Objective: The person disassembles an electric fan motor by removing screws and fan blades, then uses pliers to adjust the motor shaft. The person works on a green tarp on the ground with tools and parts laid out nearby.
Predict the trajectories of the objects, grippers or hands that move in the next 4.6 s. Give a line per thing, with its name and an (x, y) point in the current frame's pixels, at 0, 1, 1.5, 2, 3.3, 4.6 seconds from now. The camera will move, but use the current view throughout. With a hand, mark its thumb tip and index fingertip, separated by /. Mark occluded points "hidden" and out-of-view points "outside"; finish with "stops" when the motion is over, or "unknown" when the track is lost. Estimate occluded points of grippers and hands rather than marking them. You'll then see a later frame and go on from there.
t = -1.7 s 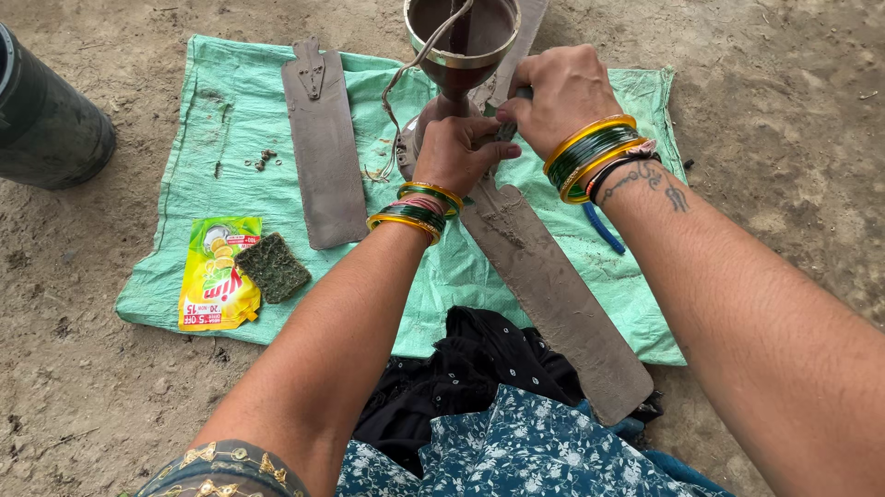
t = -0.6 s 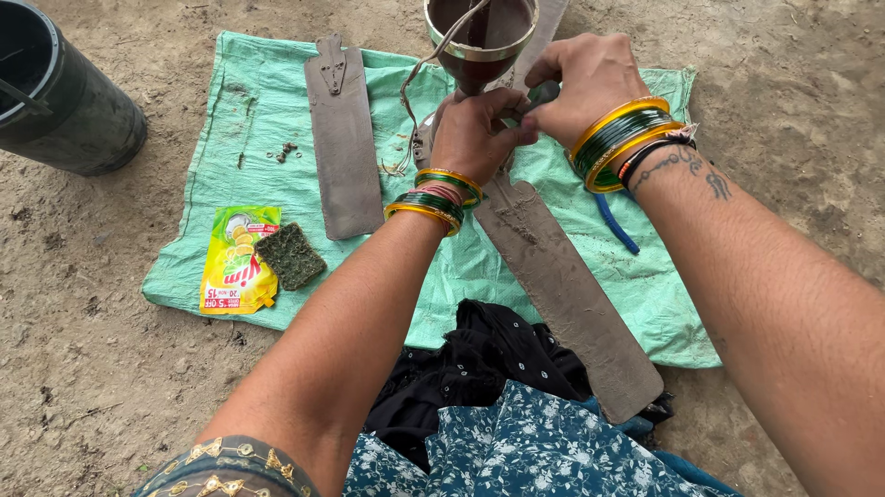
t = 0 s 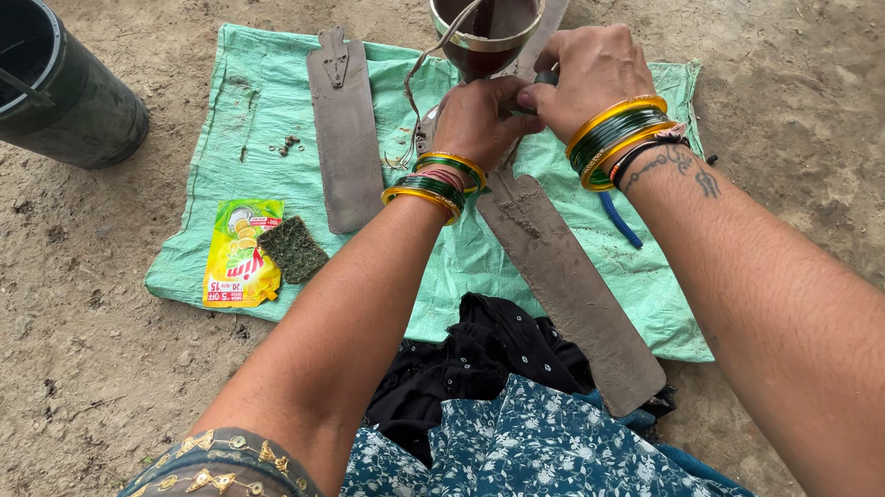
left hand: (537, 128)/(532, 96) (535, 137)/(524, 103) (534, 127)/(526, 88) (533, 126)/(521, 91) (531, 127)/(526, 89) (529, 127)/(513, 95)
right hand: (528, 93)/(547, 68) (535, 100)/(521, 79) (536, 80)/(526, 64) (545, 80)/(529, 77) (514, 99)/(507, 69) (512, 79)/(525, 63)

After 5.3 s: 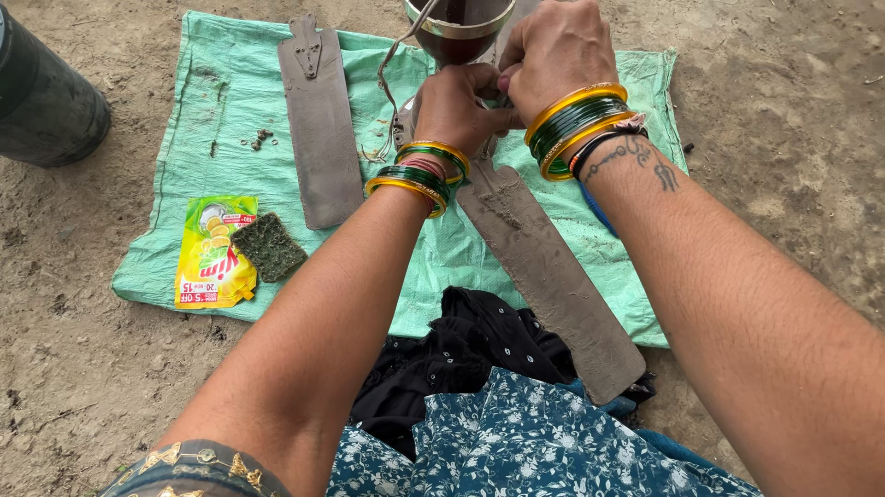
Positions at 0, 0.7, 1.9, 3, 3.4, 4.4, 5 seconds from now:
grey-handled screwdriver: (499, 102) (542, 97) (357, 173) (413, 240) stops
brown ceiling fan motor with rod: (454, 61) (454, 92) stops
dusty brown fan blade: (550, 279) (550, 279) (550, 279) (550, 278) (544, 279) (229, 106) (307, 106)
left hand: (518, 121)/(500, 91) (490, 130)/(496, 118) (222, 134)/(224, 123) (422, 169)/(436, 166) (418, 220)/(452, 149) (207, 208)/(108, 165) (351, 162)/(265, 165)
right hand: (508, 67)/(513, 61) (570, 51)/(560, 39) (390, 164)/(387, 159) (489, 275)/(551, 183) (492, 276)/(535, 192) (208, 163)/(144, 104) (346, 127)/(305, 67)

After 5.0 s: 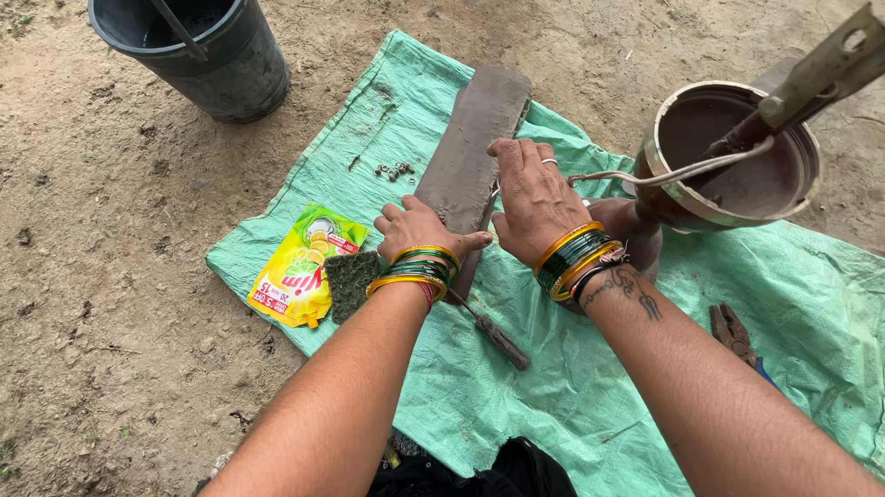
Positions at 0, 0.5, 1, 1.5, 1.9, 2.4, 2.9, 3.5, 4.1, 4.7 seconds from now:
grey-handled screwdriver: (487, 326) (487, 326) (487, 326) (487, 326) (487, 326) (487, 326) (551, 306) (668, 295) (706, 289) (676, 356)
brown ceiling fan motor with rod: (639, 218) (612, 222) (624, 219) (615, 221) (603, 201) (608, 191) stops
dusty brown fan blade: (777, 76) (776, 143) (760, 144) (832, 357) (637, 427) (625, 460) stops
left hand: (487, 242)/(405, 209) (597, 250)/(562, 206) (649, 232)/(628, 203) (622, 224)/(613, 199) (603, 195)/(590, 168) (502, 279)/(522, 260) (532, 315)/(543, 304) (572, 337)/(586, 267) (610, 342)/(602, 263) (546, 314)/(584, 267)
right hand: (504, 218)/(495, 151) (673, 291)/(679, 293) (634, 245)/(611, 188) (643, 284)/(661, 257) (607, 300)/(632, 287) (573, 299)/(622, 282) (546, 332)/(582, 317) (691, 316)/(697, 300) (729, 305)/(735, 289) (705, 390)/(694, 356)

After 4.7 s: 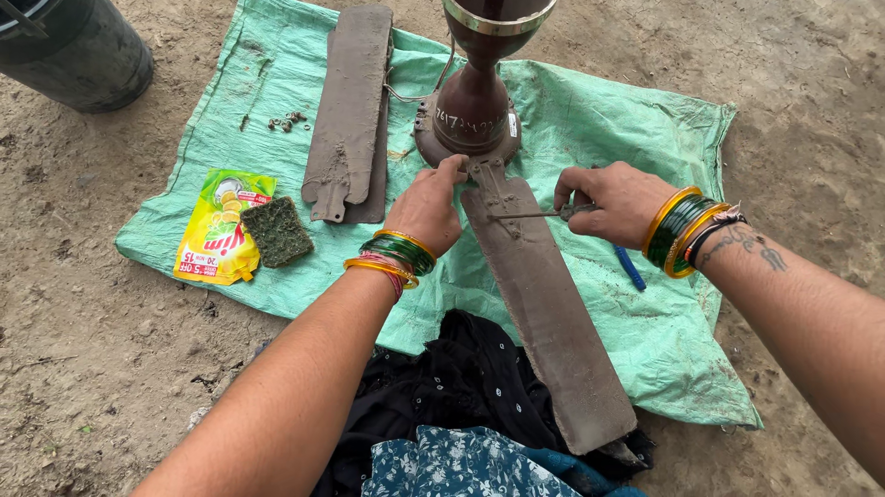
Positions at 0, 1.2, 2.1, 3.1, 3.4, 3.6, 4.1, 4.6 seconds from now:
grey-handled screwdriver: (556, 213) (574, 211) (559, 184) (536, 172) (545, 175) (538, 167) (507, 146) (497, 150)
left hand: (443, 206)/(463, 155) (449, 206)/(469, 183) (423, 175)/(453, 155) (421, 154)/(438, 144) (421, 165)/(468, 149) (426, 176)/(471, 157) (426, 180)/(471, 158) (432, 197)/(478, 157)
right hand: (575, 226)/(566, 205) (590, 219)/(579, 200) (559, 193)/(575, 180) (549, 173)/(554, 178) (549, 180)/(561, 172) (539, 168)/(553, 162) (524, 147)/(529, 137) (514, 134)/(534, 120)

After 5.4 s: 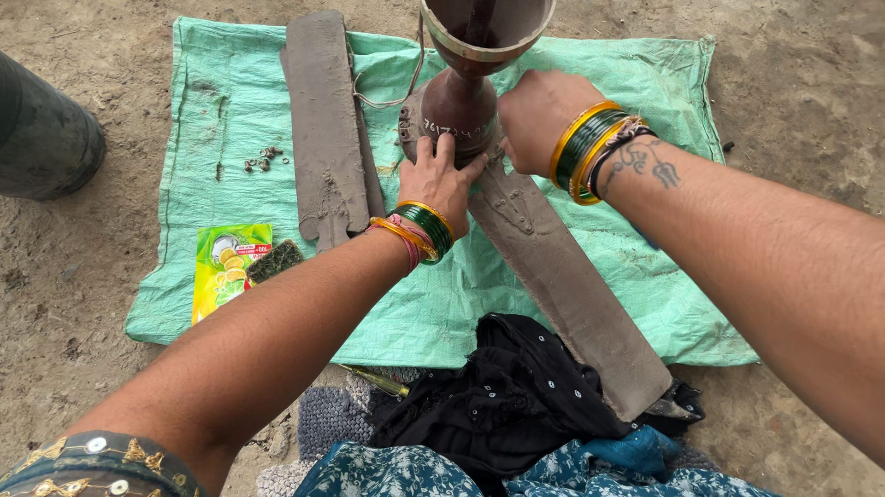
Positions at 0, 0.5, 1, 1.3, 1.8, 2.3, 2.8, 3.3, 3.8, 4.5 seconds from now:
grey-handled screwdriver: (499, 153) (508, 146) (502, 147) (503, 146) (503, 144) (521, 142) (527, 133) (522, 140) (526, 137) (499, 149)
brown ceiling fan motor with rod: (463, 91) (467, 94) (453, 91) (447, 84) (462, 89) (468, 95) (462, 106) (464, 90) (458, 84) (452, 78)
left hand: (452, 216)/(483, 158) (456, 225)/(486, 158) (457, 233)/(481, 156) (460, 225)/(469, 167) (456, 187)/(477, 150) (477, 195)/(509, 114) (476, 192)/(509, 119) (502, 83)/(460, 65) (487, 73)/(465, 74) (491, 69)/(471, 58)
right hand: (514, 147)/(530, 133) (516, 131)/(551, 108) (525, 150)/(551, 140) (456, 149)/(470, 117) (521, 125)/(538, 128) (536, 135)/(554, 124) (540, 137)/(557, 138) (544, 129)/(555, 129) (546, 136)/(554, 128) (530, 139)/(533, 135)

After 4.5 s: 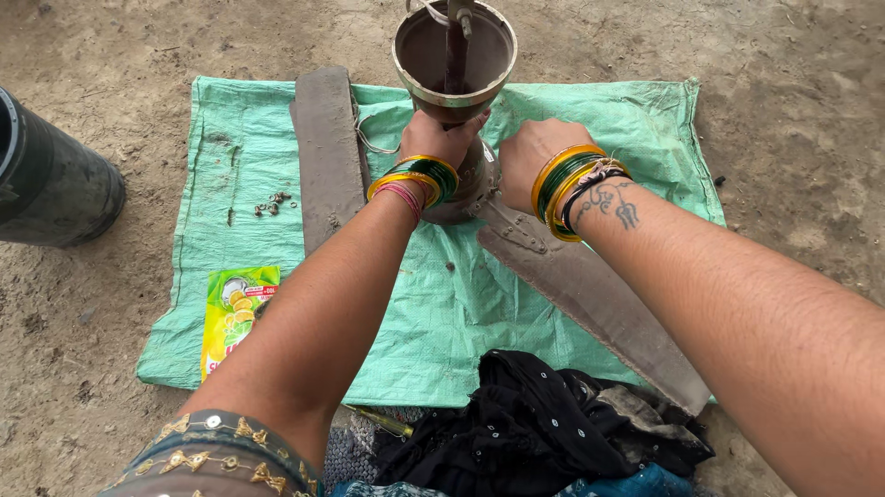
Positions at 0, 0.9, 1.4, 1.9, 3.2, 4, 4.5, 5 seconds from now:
grey-handled screwdriver: (495, 191) (565, 169) (585, 212) (557, 195) (514, 163) (511, 147) stops
left hand: (486, 116)/(469, 105) (492, 113)/(471, 106) (490, 108)/(471, 104) (489, 110)/(468, 105) (500, 175)/(506, 140) (525, 167)/(513, 141) (530, 174)/(520, 146) (525, 168)/(510, 138)
right hand: (525, 179)/(529, 175) (560, 194)/(577, 191) (491, 190)/(509, 188) (567, 207)/(586, 197) (517, 145)/(525, 122) (528, 108)/(512, 100) (520, 112)/(511, 99) (519, 110)/(510, 93)

